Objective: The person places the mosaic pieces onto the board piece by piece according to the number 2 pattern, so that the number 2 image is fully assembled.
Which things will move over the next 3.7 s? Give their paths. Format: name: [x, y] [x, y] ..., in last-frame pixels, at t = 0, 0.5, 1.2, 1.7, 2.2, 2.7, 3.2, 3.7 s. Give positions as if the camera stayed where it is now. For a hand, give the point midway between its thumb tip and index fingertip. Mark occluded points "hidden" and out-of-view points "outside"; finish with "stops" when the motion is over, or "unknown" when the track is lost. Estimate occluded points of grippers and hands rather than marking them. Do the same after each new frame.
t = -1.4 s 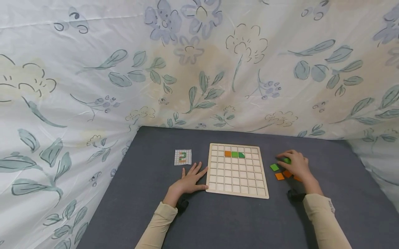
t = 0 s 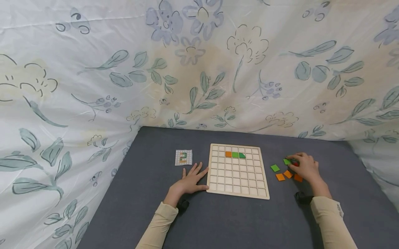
light green square tile: [287, 162] [286, 161] [277, 159] [270, 159] [265, 159] [260, 159] [254, 159] [249, 160]
right hand: [291, 162] [289, 163] [281, 160] [274, 159] [268, 160] [263, 160] [256, 161] [251, 161]

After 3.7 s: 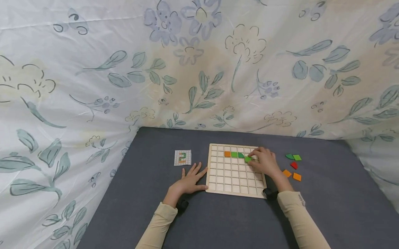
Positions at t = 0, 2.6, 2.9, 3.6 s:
right hand: [250, 160] [258, 161] [262, 161] [272, 161]

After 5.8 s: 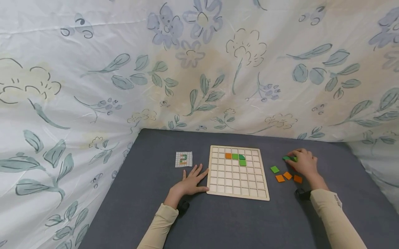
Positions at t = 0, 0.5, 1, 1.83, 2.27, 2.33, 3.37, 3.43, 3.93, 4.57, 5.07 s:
dark green quarter-circle tile: [286, 158] [280, 156] [273, 156] [264, 158] [259, 159] [257, 160] [247, 164] stops
right hand: [290, 158] [284, 157] [276, 157] [265, 158] [261, 160] [260, 160] [248, 164] stops

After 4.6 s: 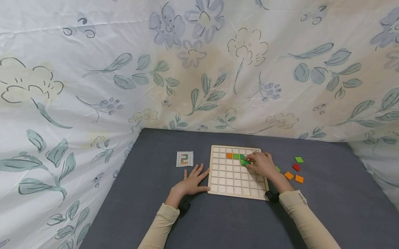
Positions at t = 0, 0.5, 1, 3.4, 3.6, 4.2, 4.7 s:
right hand: [247, 164] [247, 165] [246, 166] [250, 168] [254, 166] [264, 165] [272, 159]

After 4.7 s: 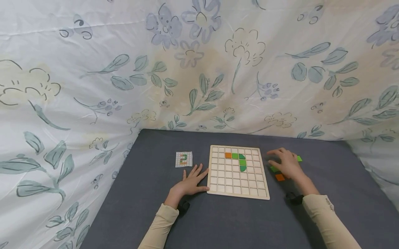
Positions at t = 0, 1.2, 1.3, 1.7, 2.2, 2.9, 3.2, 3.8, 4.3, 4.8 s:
light green square tile: [299, 158] [299, 158] [299, 158] [299, 158] [298, 158] [298, 159] [298, 159] [296, 157] [289, 155] [280, 155]
right hand: [270, 159] [290, 154] [293, 155] [297, 156] [302, 158] [303, 160] [303, 161] [301, 160] [294, 158] [285, 158]

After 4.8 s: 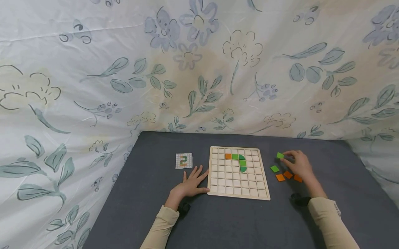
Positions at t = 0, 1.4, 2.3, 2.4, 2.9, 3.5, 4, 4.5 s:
light green square tile: [280, 156] [254, 159] [243, 163] [241, 163] [237, 166] stops
right hand: [285, 158] [258, 161] [246, 164] [245, 165] [241, 167] stops

